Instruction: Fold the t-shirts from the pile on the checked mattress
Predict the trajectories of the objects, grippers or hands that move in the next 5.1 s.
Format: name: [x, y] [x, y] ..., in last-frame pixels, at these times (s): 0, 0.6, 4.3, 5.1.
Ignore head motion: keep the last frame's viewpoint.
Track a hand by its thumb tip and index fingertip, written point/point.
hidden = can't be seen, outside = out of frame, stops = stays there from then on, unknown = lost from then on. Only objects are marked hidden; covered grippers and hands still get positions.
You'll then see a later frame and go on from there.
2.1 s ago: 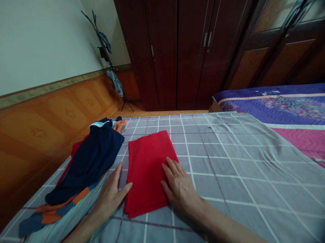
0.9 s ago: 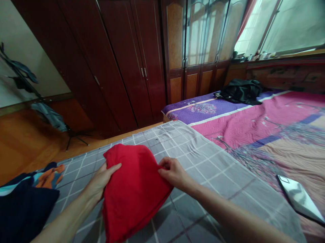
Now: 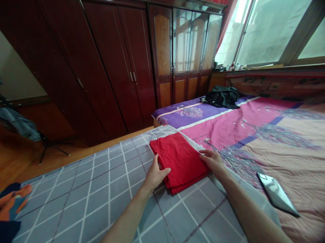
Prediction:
folded red t-shirt: [179, 161] [147, 161] stops
navy polo t-shirt: [8, 231] [8, 231] outside outside

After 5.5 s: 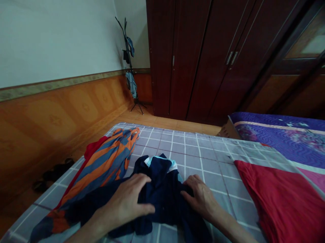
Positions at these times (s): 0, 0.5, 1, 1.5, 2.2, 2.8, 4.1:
navy polo t-shirt: [158, 194] [169, 178] [166, 172] [168, 165] [168, 165] [159, 171] [175, 145]
left hand: [147, 198]/[150, 180] [112, 155]/[124, 152] [179, 213]/[182, 197] [163, 175]/[163, 182] [154, 159]/[151, 166] [157, 168]/[164, 161] [126, 59]/[127, 67]

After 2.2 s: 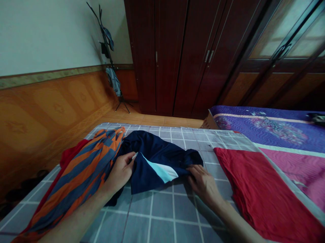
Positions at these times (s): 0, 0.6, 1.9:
navy polo t-shirt: [155, 161] [146, 168] [158, 140]
left hand: [140, 156]/[137, 164] [143, 165]/[150, 157] [97, 49]/[101, 59]
right hand: [188, 178]/[184, 173] [175, 179]/[175, 161] [238, 63]/[230, 64]

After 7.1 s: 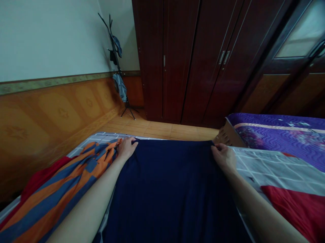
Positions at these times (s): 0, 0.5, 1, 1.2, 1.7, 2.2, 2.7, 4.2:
navy polo t-shirt: [170, 196] [171, 189] [168, 187] [170, 188] [167, 192] [169, 190] [166, 192] [166, 192]
left hand: [136, 142]/[135, 139] [135, 142]/[133, 140] [132, 143]/[132, 143] [132, 140]/[131, 141] [136, 143]/[134, 143] [136, 138]/[134, 138] [150, 152]/[154, 145] [134, 195]/[136, 171]
right hand: [212, 145]/[212, 146] [210, 146]/[211, 146] [207, 147]/[209, 147] [210, 146]/[211, 147] [204, 149]/[205, 145] [211, 145]/[212, 148] [169, 175]/[170, 154] [188, 154]/[193, 143]

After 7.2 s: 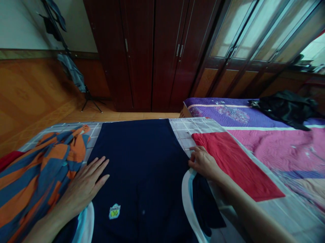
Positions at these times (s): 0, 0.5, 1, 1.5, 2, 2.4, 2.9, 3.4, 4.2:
navy polo t-shirt: [138, 175] [134, 188] [134, 188] [134, 188] [134, 188] [131, 190] [129, 191] [128, 196] [127, 196]
left hand: [107, 176]/[109, 161] [107, 175]/[109, 160] [105, 177]/[106, 162] outside/[179, 224] outside outside outside/[207, 237] [172, 186]/[172, 172] [162, 205]/[182, 196]
right hand: [190, 160]/[191, 164] [177, 164]/[178, 149] [188, 209]/[182, 185] [213, 217]/[213, 204] [210, 219]/[205, 212] [214, 210]/[214, 212] [227, 207]/[224, 203] [182, 201]/[172, 188] [206, 239]/[195, 234]

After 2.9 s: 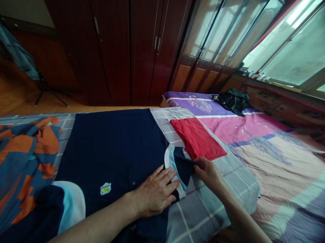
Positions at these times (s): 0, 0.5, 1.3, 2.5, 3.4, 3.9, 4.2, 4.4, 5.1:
navy polo t-shirt: [119, 165] [119, 166] [119, 165] [122, 162] [120, 149] [120, 149] [120, 149] [128, 151] [135, 156]
left hand: [176, 200]/[182, 184] [156, 156]/[156, 148] [148, 173]/[164, 163] [163, 187]/[163, 186] [166, 194]/[163, 190] [118, 168]/[119, 167] [52, 204]/[52, 204] [53, 211]/[41, 201] [8, 235]/outside
right hand: [195, 165]/[193, 163] [164, 162]/[156, 155] [181, 186]/[174, 185] [172, 161]/[171, 161] [148, 161]/[143, 147] [138, 182]/[126, 165] [123, 229]/[103, 209] stops

